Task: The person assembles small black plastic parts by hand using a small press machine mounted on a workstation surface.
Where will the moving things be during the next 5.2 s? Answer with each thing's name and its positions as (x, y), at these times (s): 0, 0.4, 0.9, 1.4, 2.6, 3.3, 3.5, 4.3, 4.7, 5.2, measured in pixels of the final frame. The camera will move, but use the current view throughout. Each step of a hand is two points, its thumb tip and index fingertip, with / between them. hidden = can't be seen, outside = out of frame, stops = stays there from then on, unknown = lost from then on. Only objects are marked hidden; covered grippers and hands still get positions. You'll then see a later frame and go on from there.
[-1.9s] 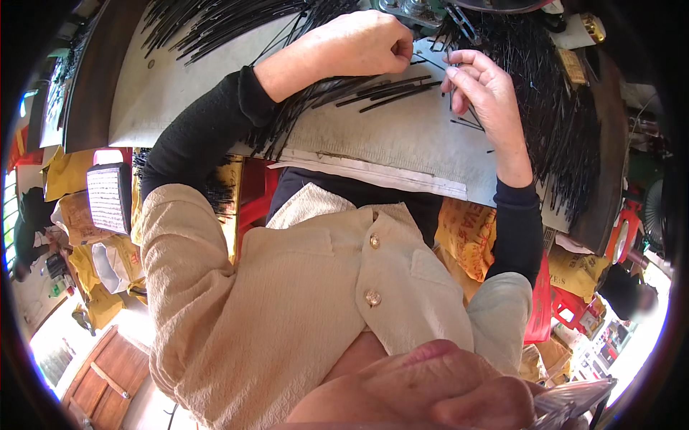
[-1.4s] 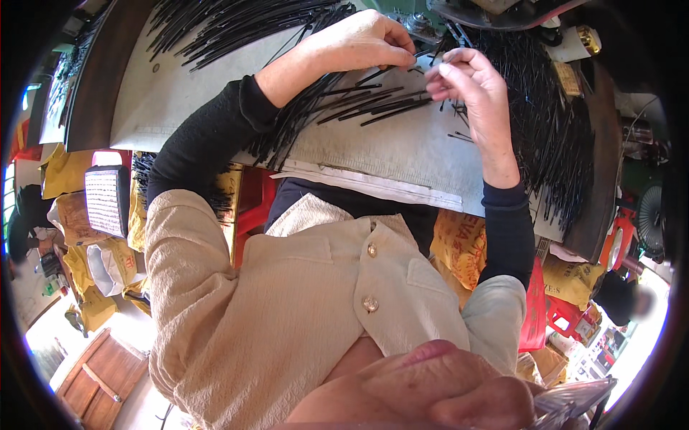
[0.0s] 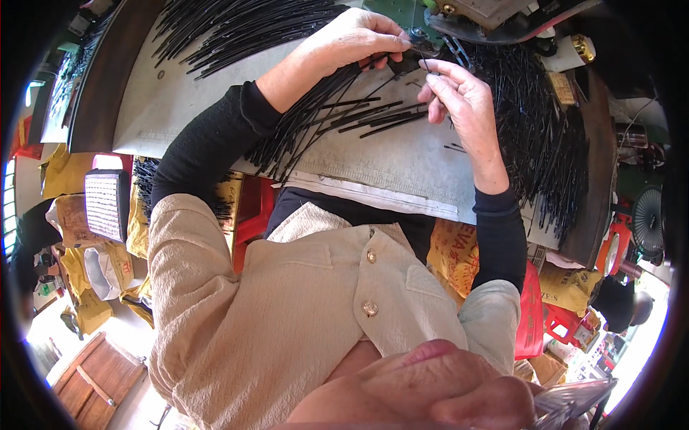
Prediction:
black folding rib assembly: (418, 56) (419, 53) (421, 52) (418, 50) (437, 52) (425, 80) (428, 82) (451, 65) (427, 105) (434, 108)
black rib with plastic joint: hidden hidden hidden hidden hidden (266, 78) (280, 89) (268, 94) (341, 50) (366, 52)
left hand: (410, 43)/(407, 47) (409, 40)/(407, 41) (415, 32)/(404, 43) (415, 25)/(401, 42) (423, 34)/(418, 45) (298, 34)/(299, 33) (318, 44)/(318, 42) (316, 21)/(308, 13) (387, 35)/(386, 23) (413, 36)/(410, 26)
right hand: (434, 78)/(422, 66) (435, 73)/(424, 63) (439, 65)/(427, 54) (439, 61)/(427, 52) (468, 58)/(458, 46) (468, 52)/(453, 46) (468, 53)/(453, 48) (478, 51)/(464, 44) (423, 65)/(408, 68) (423, 62)/(411, 63)

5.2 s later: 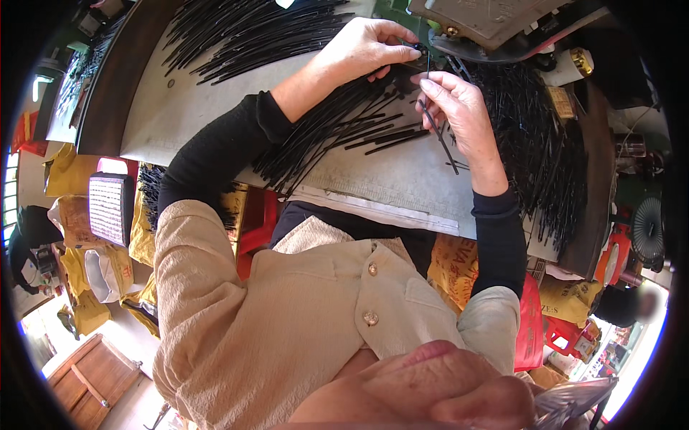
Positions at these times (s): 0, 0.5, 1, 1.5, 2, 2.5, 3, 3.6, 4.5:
black folding rib assembly: (436, 127) (439, 127) (443, 127) (422, 90) (433, 74) (435, 70) (434, 51) (433, 52) (435, 124)
black rib with plastic joint: (371, 71) (376, 74) (376, 74) (384, 91) hidden hidden hidden hidden hidden
left hand: (417, 56)/(414, 46) (421, 58)/(418, 44) (422, 59)/(406, 66) (426, 75)/(412, 75) (413, 80)/(402, 87) (414, 67)/(397, 73) (409, 39)/(393, 54) (410, 41)/(397, 54) (392, 83)/(384, 68)
right hand: (427, 82)/(415, 82) (429, 82)/(416, 81) (430, 82)/(417, 83) (416, 95)/(404, 100) (451, 81)/(439, 74) (459, 74)/(448, 69) (472, 67)/(463, 59) (479, 68)/(467, 60) (428, 114)/(420, 103)

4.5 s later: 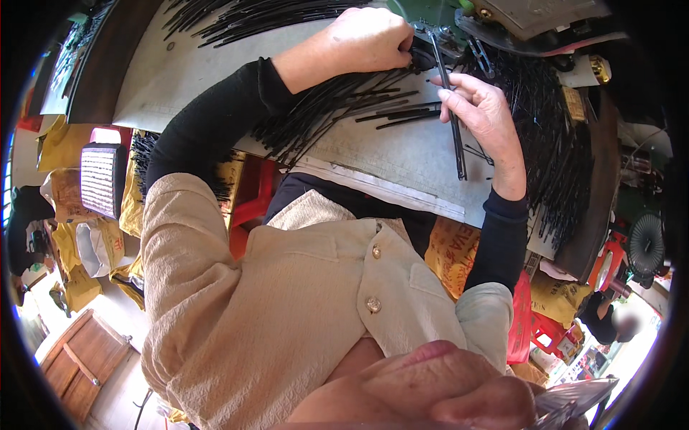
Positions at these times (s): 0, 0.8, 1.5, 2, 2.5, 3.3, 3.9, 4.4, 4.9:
black folding rib assembly: (450, 105) (441, 104) (446, 103) (449, 102) (448, 102) (450, 104) (402, 86) (419, 94) (437, 99)
left hand: (409, 59)/(401, 43) (430, 8)/(427, 20) (438, 26)/(443, 23) (442, 27)/(446, 22) (442, 28)/(444, 22) (449, 30)/(438, 40) (404, 17)/(406, 21) (423, 21)/(423, 25) (441, 30)/(442, 37)

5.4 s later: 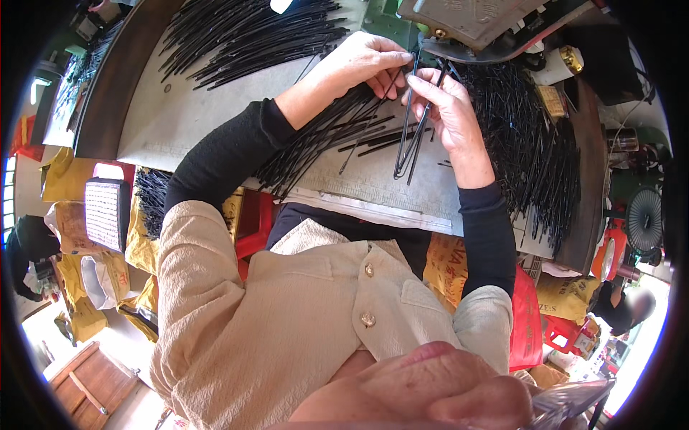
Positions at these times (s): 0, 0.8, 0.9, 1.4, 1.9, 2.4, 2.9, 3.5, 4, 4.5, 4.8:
black folding rib assembly: (413, 120) (415, 120) (416, 119) (417, 122) (428, 123) (489, 133) hidden hidden hidden hidden hidden
black folding rib assembly: hidden hidden hidden hidden hidden hidden (406, 127) (381, 120) (391, 112) (390, 92) (393, 86)
left hand: (412, 58)/(408, 71) (412, 56)/(402, 72) (411, 55)/(402, 72) (408, 58)/(402, 72) (410, 61)/(404, 71) (398, 99)/(387, 101) (400, 134)/(394, 116) (409, 112)/(405, 105) (405, 89)/(410, 84) (403, 75)/(411, 78) (407, 72)/(407, 79)
right hand: (416, 78)/(409, 79) (417, 74)/(410, 80) (417, 72)/(410, 79) (417, 73)/(409, 80) (421, 72)/(409, 82) (488, 121)/(472, 119) (532, 135)/(535, 122) (448, 116)/(445, 109) (428, 99)/(427, 92) (421, 97)/(414, 94) (424, 92)/(416, 90)

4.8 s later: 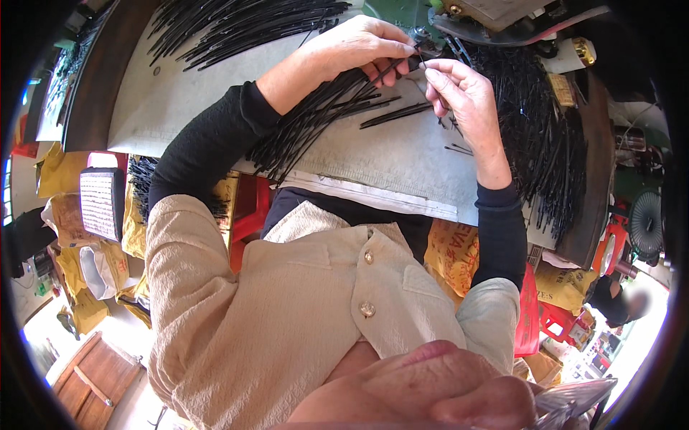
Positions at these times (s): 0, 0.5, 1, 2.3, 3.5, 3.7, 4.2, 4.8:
black folding rib assembly: (398, 64) (418, 43) (418, 44) (451, 85) (427, 114) (432, 114) (434, 108) (435, 108)
black rib with plastic joint: hidden hidden hidden (275, 82) (347, 57) (357, 57) (365, 53) (367, 55)
left hand: (414, 50)/(414, 57) (416, 27)/(409, 40) (419, 27)/(410, 40) (314, 34)/(313, 32) (389, 41)/(386, 29) (401, 42)/(397, 34) (410, 36)/(406, 26) (411, 38)/(408, 27)
right hand: (432, 72)/(423, 69) (438, 51)/(429, 48) (439, 52)/(429, 48) (465, 49)/(451, 45) (412, 68)/(400, 62) (416, 67)/(403, 61) (422, 62)/(409, 56) (423, 63)/(410, 58)

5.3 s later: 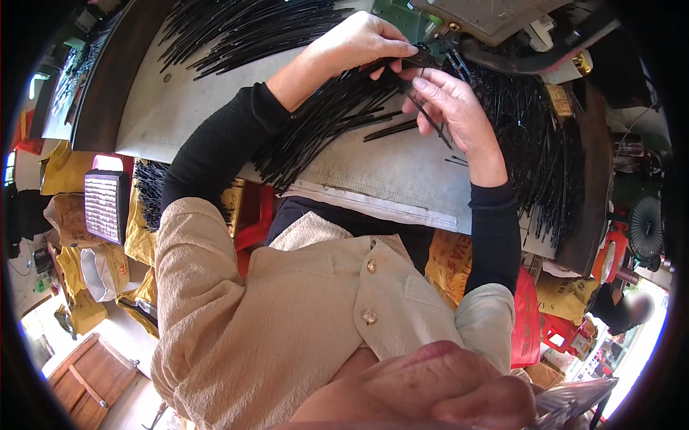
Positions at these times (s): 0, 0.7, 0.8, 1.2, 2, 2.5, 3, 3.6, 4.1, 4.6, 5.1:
black folding rib assembly: (428, 116) (426, 67) (432, 67) (431, 50) (436, 48) (437, 47) (429, 85) (423, 116) stops
left hand: (413, 52)/(408, 55) (413, 71)/(400, 78) (415, 71)/(403, 79) (404, 45)/(388, 54) (411, 36)/(398, 51) (413, 33)/(400, 47) (416, 70)/(404, 73) (373, 48)/(364, 51) (407, 31)/(407, 40) (415, 42)/(419, 40) (420, 43)/(424, 39)
right hand: (420, 81)/(403, 79) (447, 74)/(434, 71) (455, 73)/(441, 70) (466, 64)/(452, 59) (473, 61)/(461, 55) (479, 62)/(467, 53) (425, 89)/(428, 75) (421, 104)/(416, 89) (420, 98)/(416, 88) (420, 96)/(416, 85) (422, 90)/(418, 80)

